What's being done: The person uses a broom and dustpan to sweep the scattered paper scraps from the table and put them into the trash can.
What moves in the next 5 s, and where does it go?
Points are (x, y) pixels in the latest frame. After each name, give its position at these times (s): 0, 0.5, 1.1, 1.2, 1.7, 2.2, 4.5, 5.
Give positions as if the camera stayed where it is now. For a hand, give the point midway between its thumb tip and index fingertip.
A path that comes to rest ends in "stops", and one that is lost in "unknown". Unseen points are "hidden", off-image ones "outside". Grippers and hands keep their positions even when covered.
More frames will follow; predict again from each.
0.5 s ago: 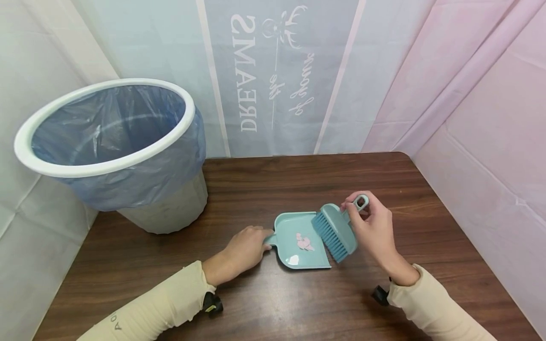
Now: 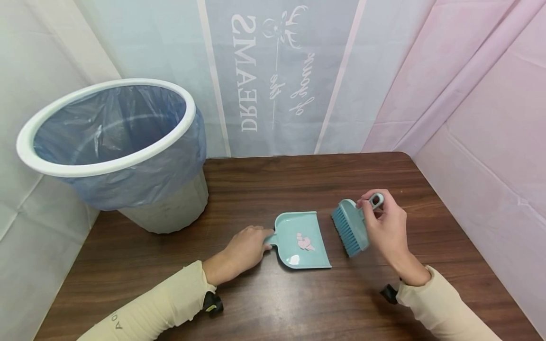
mint green dustpan: (299, 241) (299, 239) (291, 225) (290, 221) (286, 199) (273, 175) hidden hidden
teal hand broom: (354, 225) (367, 227) stops
pink paper scraps: (305, 242) (303, 241) (296, 227) (296, 223) (294, 201) (283, 177) hidden hidden
left hand: (277, 243) (275, 241) (266, 230) (265, 225) (255, 202) (234, 177) unknown
right hand: (371, 199) (388, 201) (390, 201) (390, 201) (388, 201) stops

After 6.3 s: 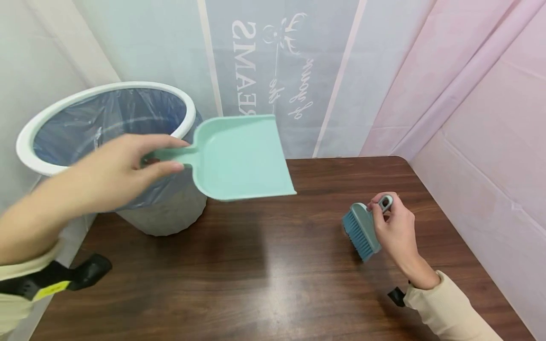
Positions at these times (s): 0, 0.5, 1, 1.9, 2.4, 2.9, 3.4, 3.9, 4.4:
mint green dustpan: hidden (280, 198) (296, 231) (300, 244) (303, 244) stops
teal hand broom: hidden (365, 229) (366, 229) (366, 229) (364, 227) (323, 241) (316, 247) (312, 247) (311, 246)

